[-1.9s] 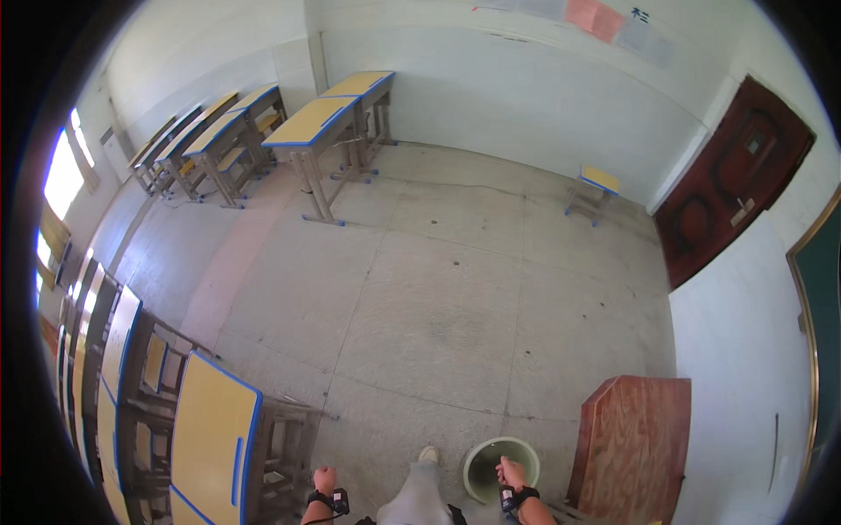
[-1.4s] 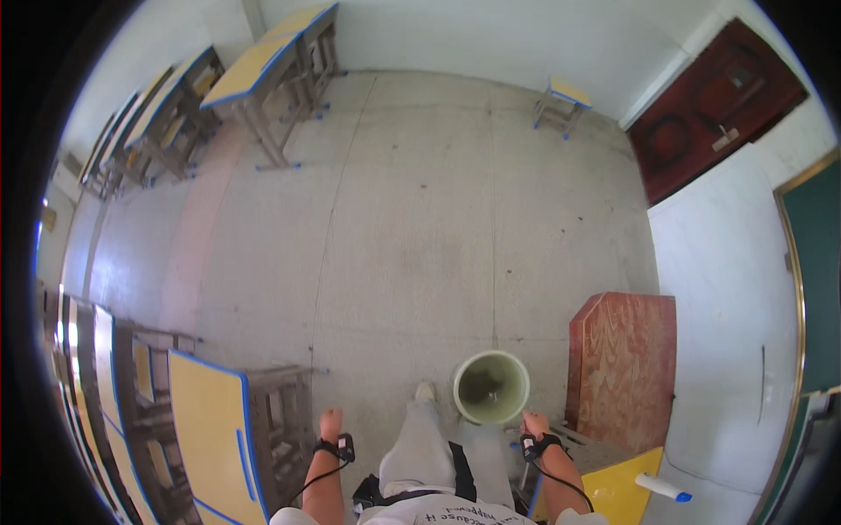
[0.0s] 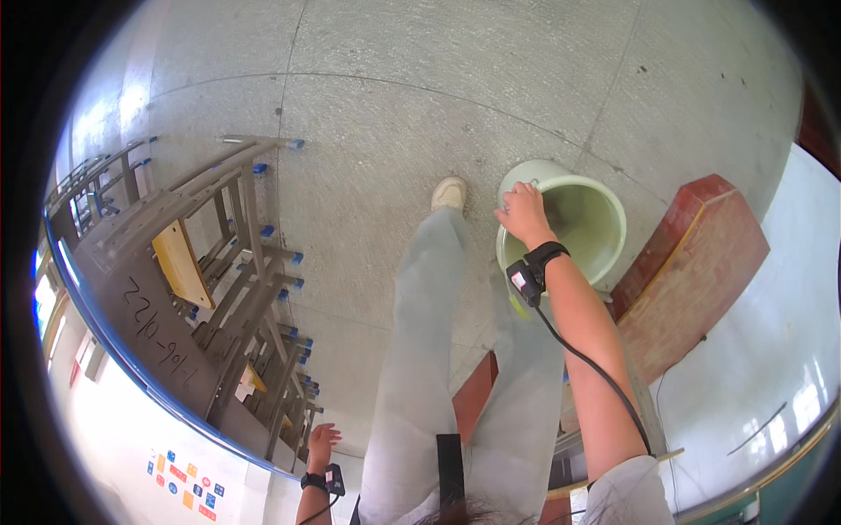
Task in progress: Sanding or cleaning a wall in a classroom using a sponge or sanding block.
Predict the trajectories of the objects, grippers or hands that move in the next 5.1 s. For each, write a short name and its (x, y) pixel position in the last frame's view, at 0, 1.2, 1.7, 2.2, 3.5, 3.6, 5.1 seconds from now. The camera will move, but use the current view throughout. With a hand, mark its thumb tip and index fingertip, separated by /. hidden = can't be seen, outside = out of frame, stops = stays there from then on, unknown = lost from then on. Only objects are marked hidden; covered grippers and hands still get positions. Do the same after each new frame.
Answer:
pale green plastic bucket: (562, 231) (554, 210) (579, 48) hidden hidden hidden hidden
left hand: (325, 428)/(333, 427) (273, 367)/(291, 364) (186, 177)/(194, 181) (163, 119)/(171, 122) unknown
right hand: (500, 212)/(506, 206) (561, 236)/(559, 243) (550, 97)/(552, 112) outside unknown

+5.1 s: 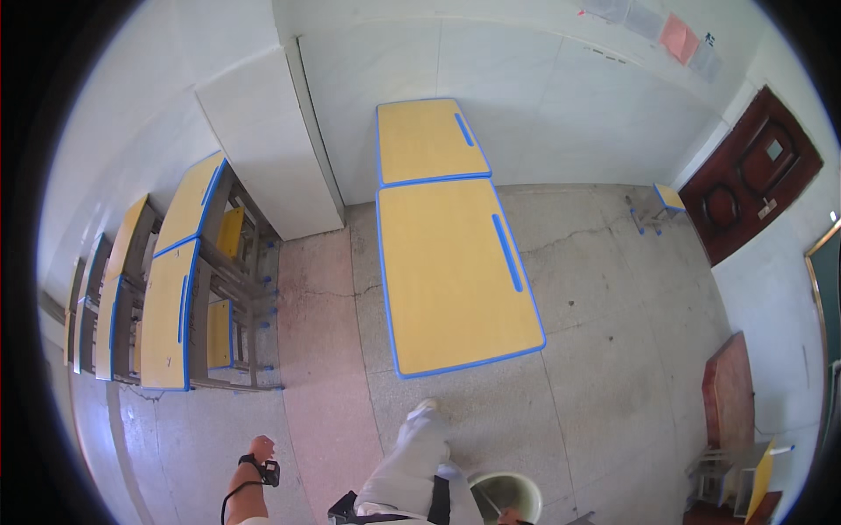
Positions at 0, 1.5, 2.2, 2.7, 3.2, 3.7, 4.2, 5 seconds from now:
pale green plastic bucket: (505, 499) (237, 390) (242, 338) (255, 290) (255, 290) hidden hidden hidden
small pinkish patterned cloth: hidden hidden hidden hidden hidden (312, 211) (332, 188) (366, 153)
left hand: (276, 449)/(276, 449) (186, 349)/(184, 347) (180, 359)/(179, 357) (199, 384)/(191, 381) (205, 287)/(199, 289) (233, 113)/(217, 106) (220, 129)/(203, 131) (323, 78)/(305, 72)
right hand: (490, 512)/(491, 512) (310, 426)/(315, 425) (297, 400)/(302, 401) (334, 349)/(337, 349) (367, 302)/(370, 308) (305, 212)/(313, 214) (337, 216)/(348, 219) (358, 154)/(367, 154)

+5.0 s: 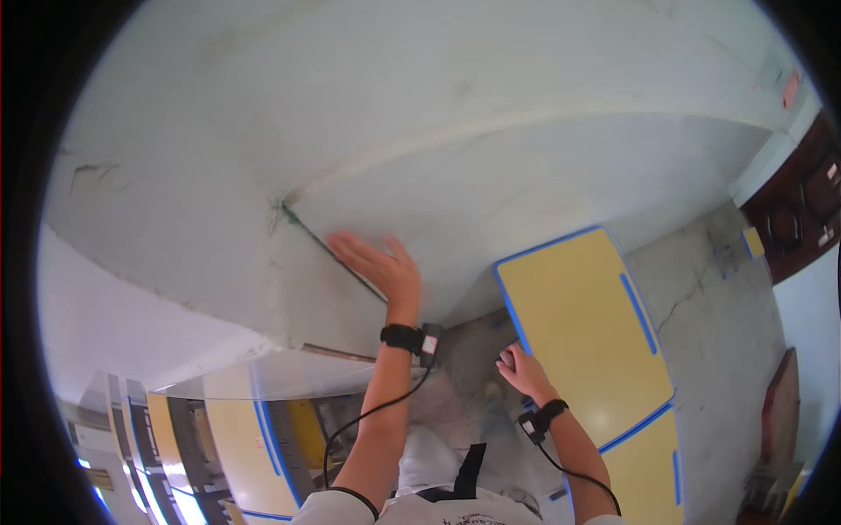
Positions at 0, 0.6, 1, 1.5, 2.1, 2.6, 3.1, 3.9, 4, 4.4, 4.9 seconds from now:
small pinkish patterned cloth: (507, 358) (492, 327) (440, 312) (472, 309) (503, 284) (534, 207) (545, 205) (568, 228) (569, 234) (552, 227) (537, 223)
left hand: (394, 239)/(343, 233) (448, 325)/(447, 317) (434, 316)/(435, 315) (460, 313)/(457, 310) (497, 290)/(504, 262) (392, 403)/(393, 400) (380, 486)/(384, 486) (348, 418)/(351, 418) (356, 397)/(360, 397) (405, 303)/(412, 303) (461, 311)/(466, 306)
right hand: (497, 366)/(507, 354) (490, 338)/(490, 319) (435, 324)/(436, 299) (477, 310)/(489, 291) (514, 266)/(493, 257) (529, 212)/(531, 209) (536, 203)/(539, 202) (571, 230)/(573, 221) (571, 234)/(570, 225) (548, 227)/(555, 219) (534, 220)/(533, 211)

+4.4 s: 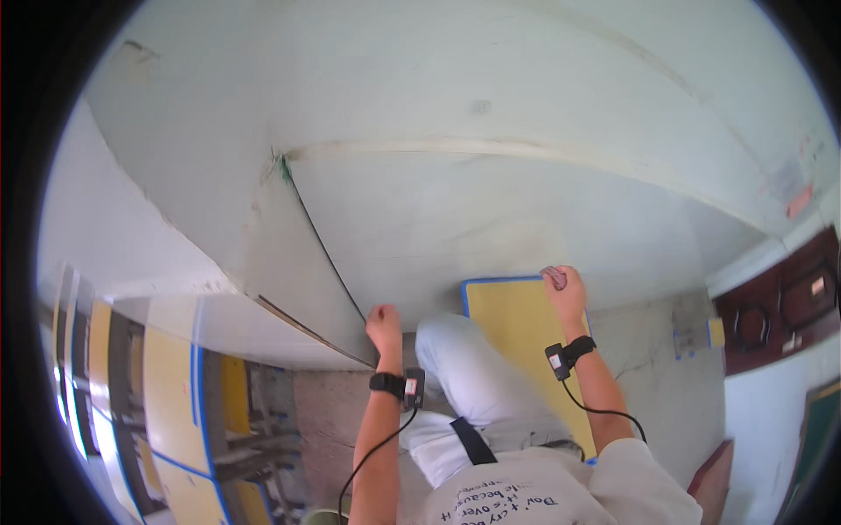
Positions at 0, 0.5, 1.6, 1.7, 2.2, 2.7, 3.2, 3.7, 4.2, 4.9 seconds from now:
left hand: (385, 305)/(392, 308) (438, 331)/(444, 328) (454, 340)/(457, 338) stops
right hand: (552, 276)/(560, 270) (545, 265)/(549, 256) (547, 264)/(552, 261) (548, 266)/(552, 262) (546, 264)/(549, 261) (545, 269)/(548, 265) (543, 265)/(547, 262) (536, 273)/(541, 270) stops

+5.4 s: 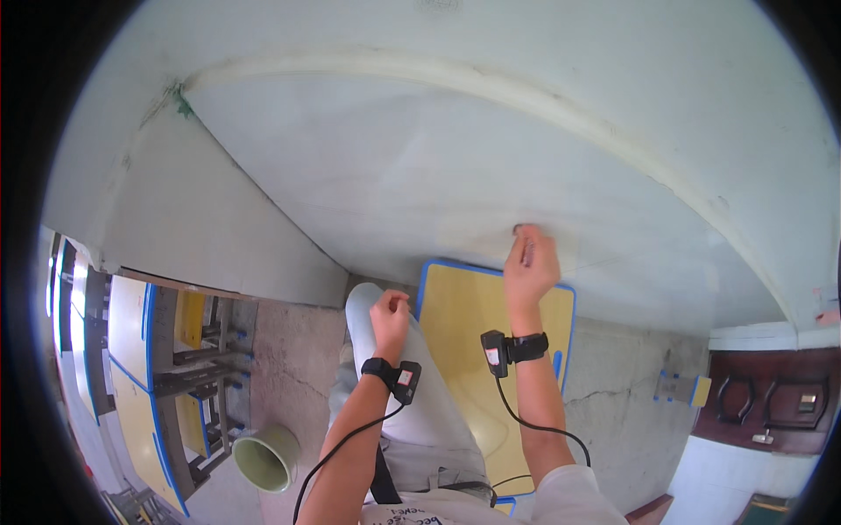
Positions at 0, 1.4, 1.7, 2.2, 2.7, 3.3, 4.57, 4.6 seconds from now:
small pinkish patterned cloth: (524, 244) (517, 245) (635, 240) (504, 238) (469, 216) (457, 219) (448, 221) (448, 220)
left hand: (402, 304)/(406, 301) (407, 302)/(411, 298) (408, 305)/(411, 301) (409, 307)/(413, 303) (413, 306)/(416, 301) (420, 306)/(423, 301) (425, 310)/(427, 304) (426, 310)/(428, 304)
right hand: (528, 234)/(525, 233) (524, 233)/(525, 233) (625, 215)/(627, 209) (504, 234)/(499, 232) (472, 202)/(462, 203) (464, 216)/(456, 215) stops

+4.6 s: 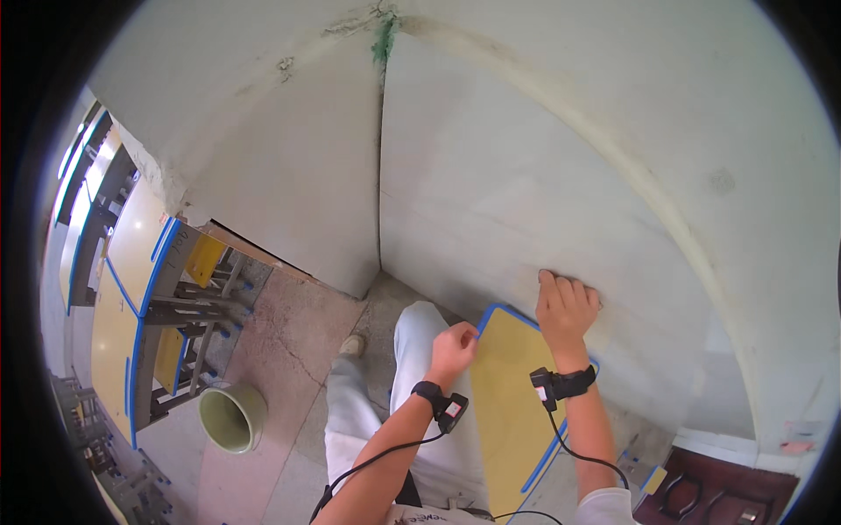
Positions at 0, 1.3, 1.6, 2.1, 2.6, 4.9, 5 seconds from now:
small pinkish patterned cloth: (543, 276) (556, 301) (562, 307) (548, 287) (579, 326) (513, 359) (515, 359)
left hand: (470, 339)/(473, 333) (463, 334)/(468, 330) (465, 339)/(468, 333) (464, 336)/(468, 330) (468, 326)/(471, 321) (526, 268)/(524, 265) (526, 270)/(524, 266)
right hand: (553, 281)/(548, 273) (557, 288)/(558, 284) (564, 294)/(562, 291) (550, 282)/(547, 277) (577, 319)/(578, 319) (513, 353)/(519, 352) (513, 354)/(520, 353)

